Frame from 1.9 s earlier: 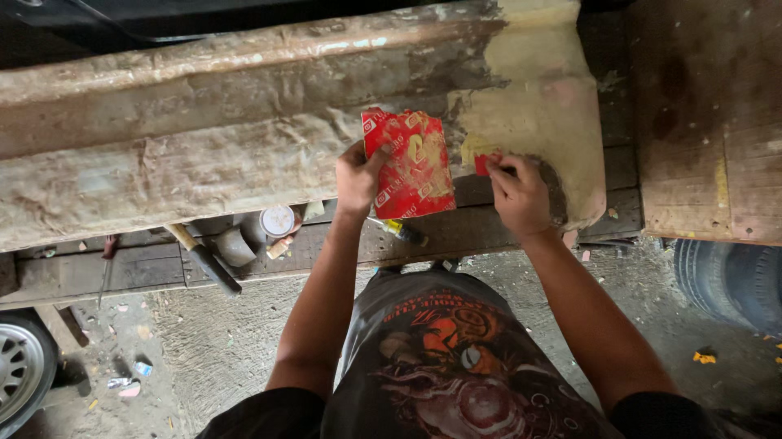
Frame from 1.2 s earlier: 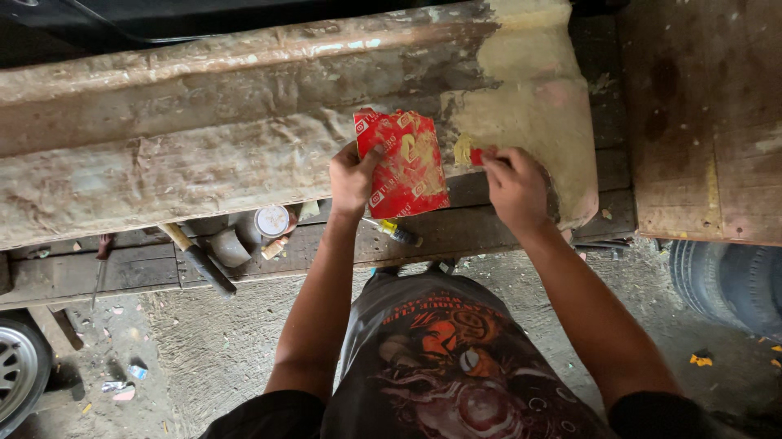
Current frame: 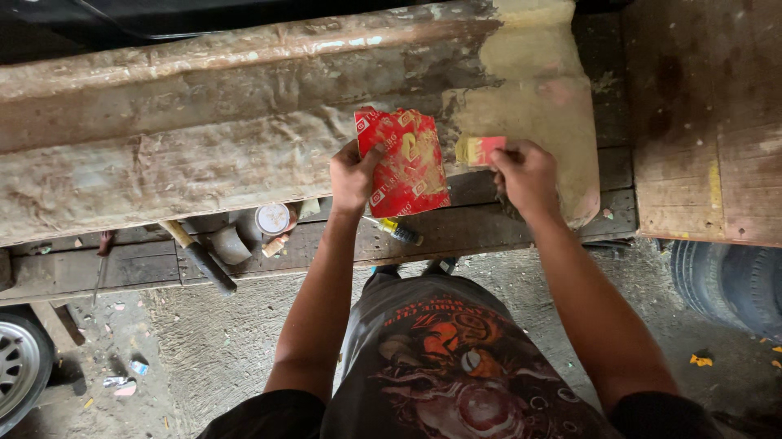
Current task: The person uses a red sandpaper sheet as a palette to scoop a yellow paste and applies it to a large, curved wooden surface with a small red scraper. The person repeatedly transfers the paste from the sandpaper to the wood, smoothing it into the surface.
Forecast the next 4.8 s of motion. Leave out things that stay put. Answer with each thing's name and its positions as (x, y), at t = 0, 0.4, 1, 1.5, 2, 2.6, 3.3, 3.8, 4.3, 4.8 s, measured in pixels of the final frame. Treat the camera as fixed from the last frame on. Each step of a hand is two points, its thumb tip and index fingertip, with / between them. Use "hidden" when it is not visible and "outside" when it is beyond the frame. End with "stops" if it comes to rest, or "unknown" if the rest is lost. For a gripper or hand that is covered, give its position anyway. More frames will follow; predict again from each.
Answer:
red sandpaper sheet smeared with yellow paste: (403, 163) (401, 162) (399, 162) (396, 160) (388, 157) (380, 162) (372, 162) (367, 160) (373, 165) (396, 169)
small red scraper: (486, 150) (488, 150) (465, 140) (462, 170) (474, 139) (464, 149) (455, 148) (466, 138) (486, 144) (473, 133)
left hand: (380, 146)/(383, 148) (376, 146)/(380, 147) (374, 147)/(377, 146) (371, 146)/(376, 146) (363, 143)/(366, 145) (352, 150)/(354, 152) (347, 151)/(349, 155) (342, 149)/(343, 153) (346, 155)/(348, 155) (369, 156)/(371, 161)
right hand: (494, 153)/(495, 156) (497, 149)/(508, 154) (482, 151)/(476, 142) (479, 185)/(469, 175) (480, 139)/(483, 139) (471, 145)/(481, 147) (458, 144)/(469, 145) (469, 137)/(475, 139) (493, 142)/(497, 145) (483, 145)/(478, 133)

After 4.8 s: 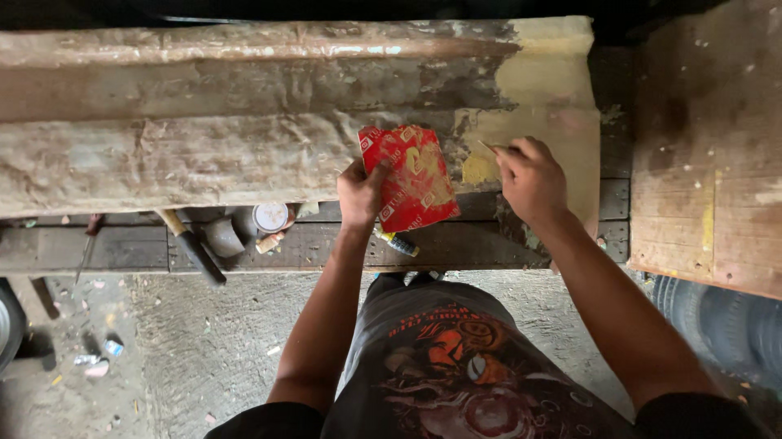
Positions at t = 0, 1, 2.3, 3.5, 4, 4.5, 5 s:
red sandpaper sheet smeared with yellow paste: (409, 177) (410, 173) (408, 168) (404, 159) stops
small red scraper: (490, 148) (507, 155) (481, 122) (463, 137) (495, 126) (472, 133) (507, 118)
left hand: (384, 162)/(384, 167) (385, 159)/(387, 162) (383, 155)/(386, 156) (381, 148)/(384, 145) stops
right hand: (499, 160)/(495, 148) (512, 158)/(511, 153) (485, 125)/(487, 121) (476, 146)/(471, 137) (504, 122)/(504, 121) (479, 125)/(483, 128) (514, 114)/(514, 115)

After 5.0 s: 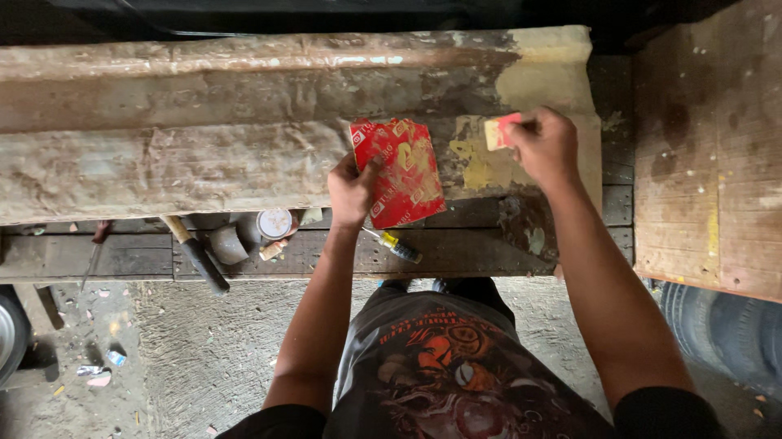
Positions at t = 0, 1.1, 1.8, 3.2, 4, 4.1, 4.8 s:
red sandpaper sheet smeared with yellow paste: (398, 172) (400, 171) (431, 180) (434, 181) (445, 200) stops
small red scraper: (503, 130) (488, 146) (487, 175) (584, 167) (513, 187) (519, 183) (563, 146)
left hand: (377, 159)/(379, 154) (379, 157)/(381, 154) (392, 161)/(405, 161) (389, 150)/(404, 144) (403, 161)/(416, 155) (409, 163)/(423, 154) (411, 162)/(423, 155)
right hand: (511, 126)/(511, 128) (495, 148)/(498, 145) (493, 176)/(495, 168) (582, 181)/(592, 169) (522, 186)/(509, 177) (509, 200)/(499, 179) (587, 143)/(579, 135)

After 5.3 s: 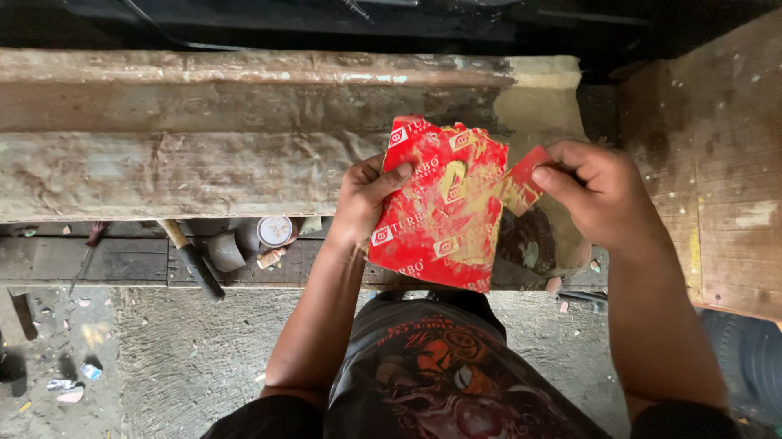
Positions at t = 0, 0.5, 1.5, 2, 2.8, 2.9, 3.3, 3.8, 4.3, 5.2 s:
red sandpaper sheet smeared with yellow paste: (440, 204) (435, 195) (401, 185) stops
small red scraper: (524, 180) (499, 214) (484, 166) (480, 185) (486, 171) (495, 171) (474, 168) (469, 187) (482, 165) (480, 185)
left hand: (407, 168)/(415, 163) (402, 163)/(410, 159) (378, 170)/(381, 167) (380, 169)/(382, 163) (378, 170)/(380, 166) (379, 170)/(382, 166) (378, 168)/(381, 163) (378, 168)/(380, 161) (379, 167)/(381, 163) (383, 169)/(385, 167)
right hand: (537, 174)/(532, 169) (510, 208)/(510, 201) (496, 173)/(498, 167) (493, 190)/(492, 184) (495, 183)/(499, 177) (500, 178)/(503, 174) (486, 177)/(477, 167) (485, 188)/(472, 180) (487, 164)/(492, 161) (487, 176)/(498, 172)

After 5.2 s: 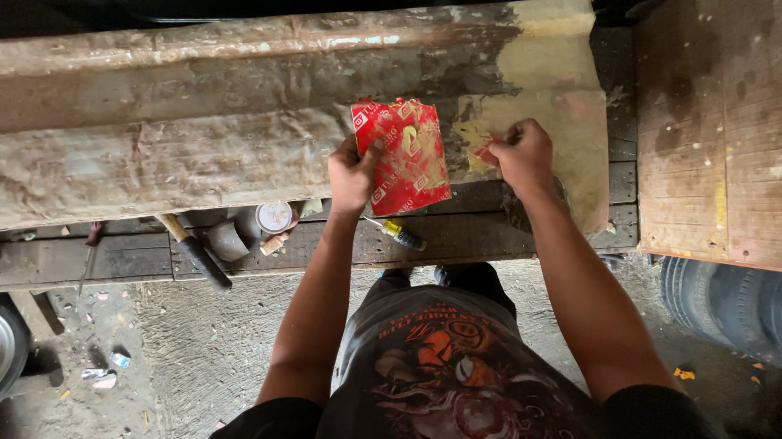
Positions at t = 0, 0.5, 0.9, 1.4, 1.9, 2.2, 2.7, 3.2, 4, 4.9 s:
small red scraper: (486, 151) (482, 142) (502, 162) (498, 170) (494, 135) (470, 128) (496, 152) (493, 124) (487, 147) (471, 130)
right hand: (493, 141)/(505, 136) (493, 134)/(506, 133) (513, 150)/(525, 147) (508, 161)/(520, 161) (507, 131)/(514, 128) (480, 120)/(488, 119) (503, 147)/(510, 142) (500, 130)/(500, 120) (499, 151)/(484, 145) (471, 129)/(473, 119)

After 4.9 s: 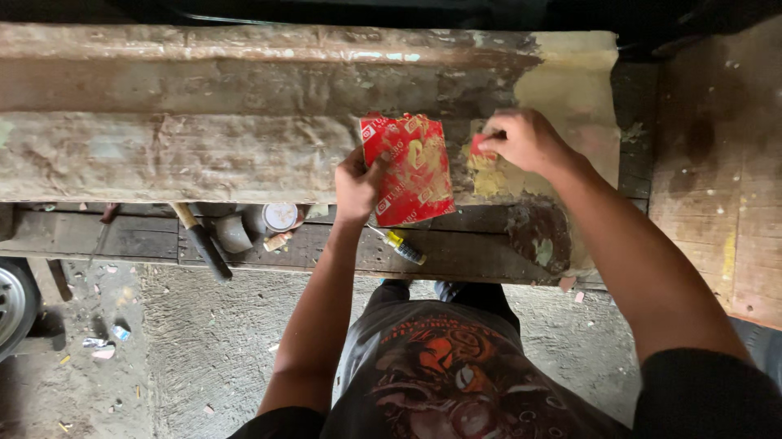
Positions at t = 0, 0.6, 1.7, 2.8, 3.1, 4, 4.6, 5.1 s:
small red scraper: (483, 149) (484, 134) (475, 177) (497, 186) (511, 163) (511, 159) (476, 164) (513, 146)
right hand: (483, 148)/(485, 139) (491, 129)/(492, 128) (484, 186)/(484, 188) (497, 198)/(499, 194) (518, 171)/(519, 166) (515, 161)/(519, 160) (483, 173)/(483, 167) (522, 154)/(528, 146)

